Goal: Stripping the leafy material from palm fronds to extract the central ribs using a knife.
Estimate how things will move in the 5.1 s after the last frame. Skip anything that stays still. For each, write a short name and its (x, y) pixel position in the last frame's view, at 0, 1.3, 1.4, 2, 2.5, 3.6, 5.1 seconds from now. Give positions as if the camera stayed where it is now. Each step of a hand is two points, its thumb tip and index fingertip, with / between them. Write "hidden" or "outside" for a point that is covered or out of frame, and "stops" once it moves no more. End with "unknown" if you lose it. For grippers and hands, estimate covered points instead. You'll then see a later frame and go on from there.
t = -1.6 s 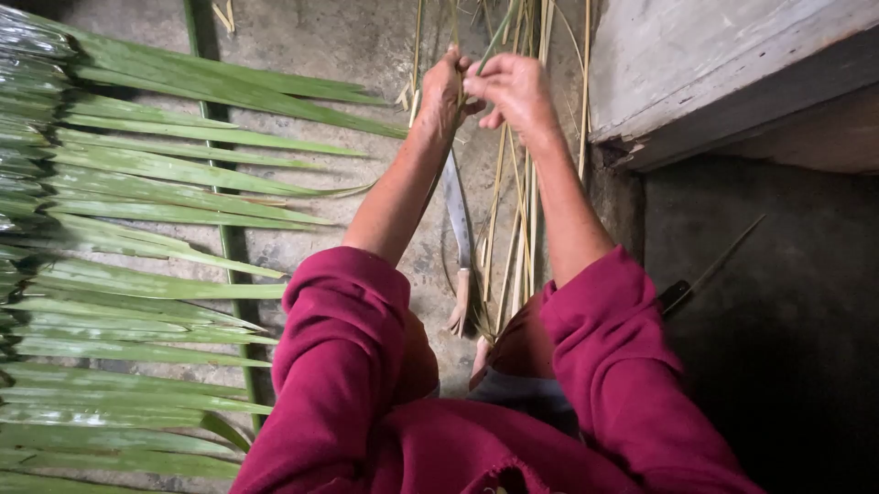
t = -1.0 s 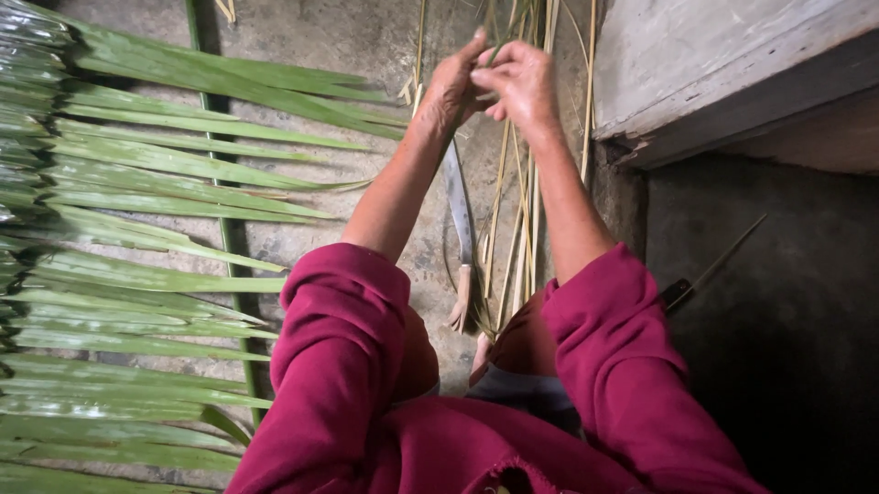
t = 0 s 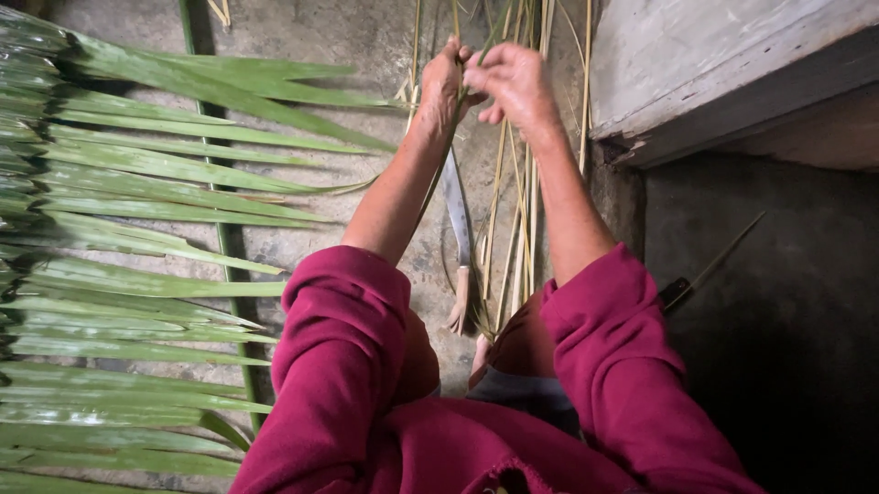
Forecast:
green palm rib strip: (464, 91) (468, 86) (467, 88) (464, 88) (467, 89) (467, 94) (483, 73)
left hand: (446, 35)/(463, 57) (459, 40)/(471, 62) (458, 39)/(467, 61) (455, 31)/(469, 51) (456, 36)/(470, 58) (441, 38)/(455, 55) (472, 42)/(486, 62)
right hand: (470, 74)/(475, 70) (480, 66)/(485, 58) (481, 63)/(486, 53) (465, 90)/(475, 84) (474, 69)/(485, 69) (475, 73)/(484, 66) (482, 74)/(491, 74)

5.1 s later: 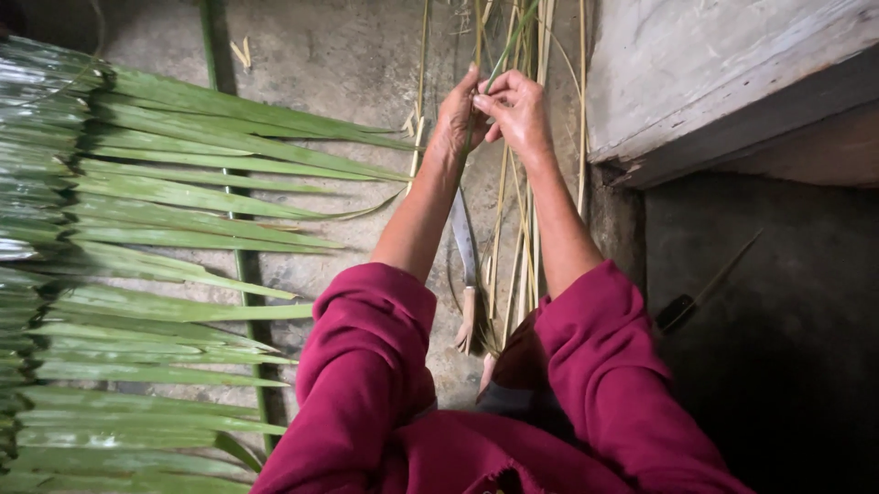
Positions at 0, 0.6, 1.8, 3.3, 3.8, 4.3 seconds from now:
green palm rib strip: (481, 96) (477, 108) (467, 111) (470, 119) (476, 124) (484, 126)
left hand: (470, 67)/(484, 85) (470, 59)/(481, 78) (452, 70)/(471, 105) (444, 79)/(472, 98) (431, 84)/(465, 102) (461, 70)/(492, 95)
right hand: (479, 97)/(488, 97) (478, 105)/(482, 101) (467, 113)/(478, 114) (473, 95)/(476, 84) (485, 93)/(493, 86) (490, 88)/(492, 67)

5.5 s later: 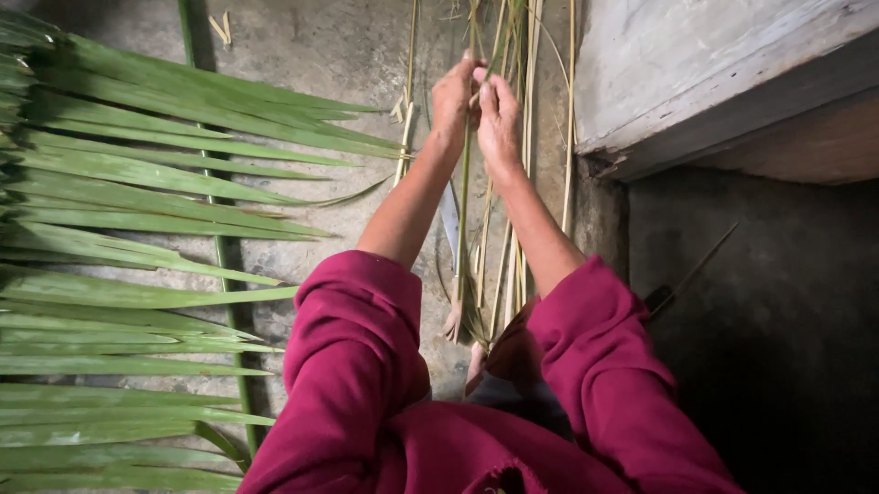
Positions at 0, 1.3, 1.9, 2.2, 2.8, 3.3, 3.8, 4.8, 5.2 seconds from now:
green palm rib strip: (471, 117) (480, 129) (466, 131) (479, 123) (488, 127) (484, 118) (484, 120) (493, 122) (497, 119)
left hand: (470, 60)/(486, 64) (437, 80)/(460, 89) (450, 57)/(479, 80) (476, 61)/(489, 93) (487, 137)/(485, 145) (478, 141)/(480, 137) (474, 144)/(475, 140) (481, 149)/(484, 143) (488, 134)/(487, 133)
right hand: (485, 84)/(482, 68) (494, 86)/(495, 90) (466, 128)/(463, 110) (473, 123)/(476, 93) (487, 112)/(495, 79) (484, 115)/(491, 93) (491, 109)/(490, 97) (496, 117)/(496, 109) (493, 120)/(496, 113)

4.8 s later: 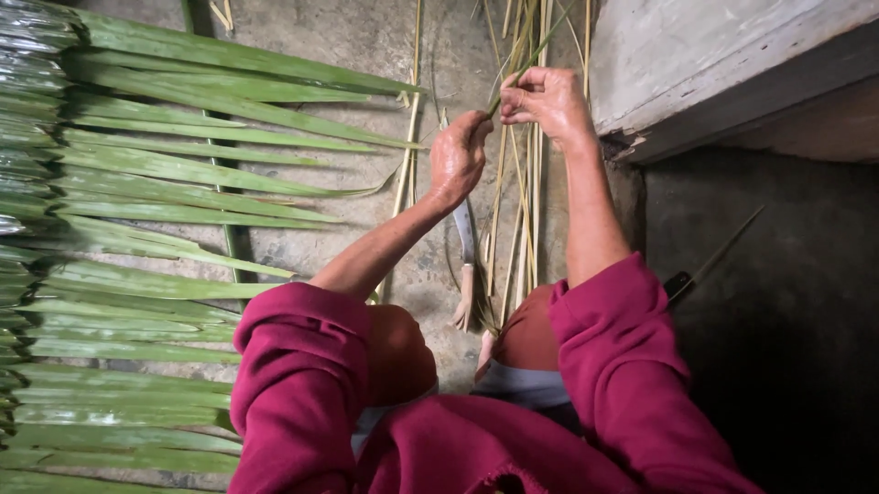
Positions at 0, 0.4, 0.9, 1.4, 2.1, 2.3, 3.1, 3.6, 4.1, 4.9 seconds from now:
green palm rib strip: (500, 99) (503, 96) (510, 98) (504, 95) (504, 94) (506, 93) (502, 92) (501, 90) (503, 86) (503, 66)
left hand: (487, 128)/(490, 122) (495, 112)/(494, 111) (492, 133)/(494, 140) (487, 114)/(491, 120) (489, 121)/(490, 128) (488, 116)/(490, 124) (488, 115)/(478, 129) (487, 115)/(483, 138) (486, 108)/(485, 124) (482, 57)/(487, 83)
right hand: (502, 94)/(503, 86) (500, 98)/(503, 89) (516, 88)/(518, 87) (499, 99)/(501, 92) (499, 102)/(501, 95) (498, 101)/(499, 95) (499, 95)/(501, 89) (505, 87)/(505, 86) (491, 96)/(493, 93) (483, 92)/(491, 102)

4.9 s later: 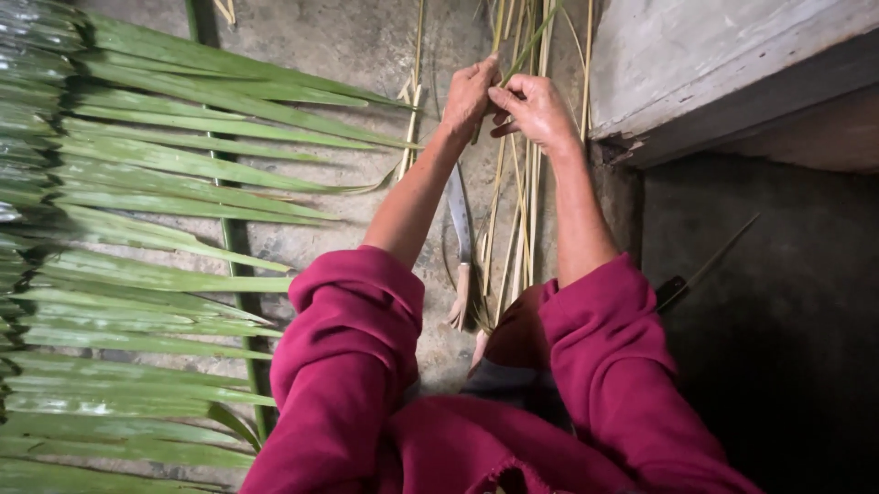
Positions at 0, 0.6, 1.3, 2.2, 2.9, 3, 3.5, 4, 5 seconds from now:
green palm rib strip: (511, 69) (529, 71) (544, 82) (550, 91) (549, 88) hidden hidden hidden hidden
short pale split stick: (405, 162) (405, 162) (405, 162) (405, 162) (405, 162) (405, 162) (407, 163) (404, 167) (444, 138)
left hand: (490, 59)/(494, 85) (481, 76)/(482, 105) (521, 155)/(511, 168) (554, 177)/(541, 166) (416, 162)/(407, 154) (407, 168)/(400, 158) (398, 171)/(395, 174) (400, 175)/(394, 172) (446, 126)/(441, 119)
right hand: (490, 94)/(498, 105) (515, 100)/(516, 109) (545, 160)/(554, 146) (553, 131)/(553, 130) (542, 185)/(549, 174) (537, 184)/(548, 168) (517, 175)/(518, 168) (480, 209)/(484, 207) (427, 176)/(426, 177)

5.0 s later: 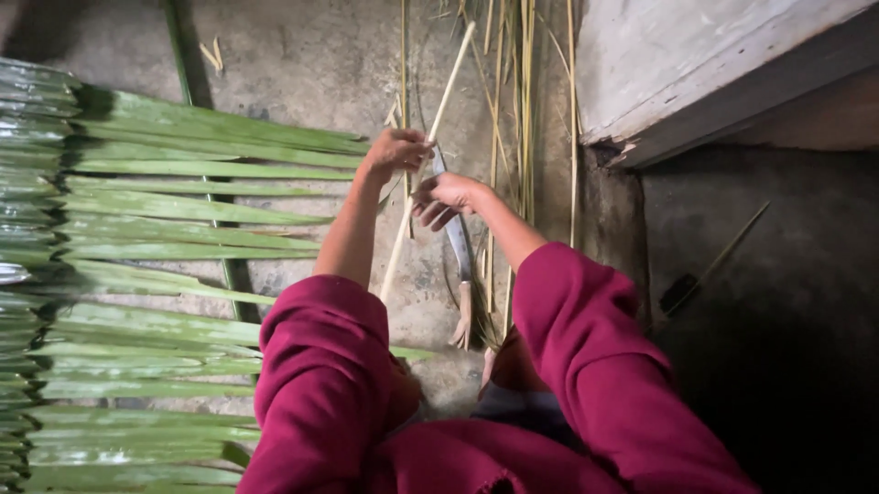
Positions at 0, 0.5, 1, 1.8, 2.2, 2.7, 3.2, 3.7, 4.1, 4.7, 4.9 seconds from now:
short pale split stick: (423, 162) (446, 173) (388, 127) (401, 107) stops
thin yellow palm rib: (490, 107) (490, 107) (490, 107) (490, 107) (490, 107) outside outside outside outside outside hidden
left hand: (431, 147)/(427, 141) (439, 173)/(436, 184) (415, 164)/(383, 138) (424, 165)/(395, 129) (424, 164)/(399, 130) (430, 177)/(405, 141) (431, 172)/(406, 136) (428, 168)/(403, 131) (426, 167)/(402, 132) (430, 157)/(407, 124) (429, 156)/(403, 123)
right hand: (415, 198)/(415, 198) (437, 175)/(435, 160) (442, 200)/(436, 194) (458, 83)/(459, 73) (460, 31)/(461, 14) outside outside outside outside (469, 22)/(477, 19) (444, 97)/(445, 88)

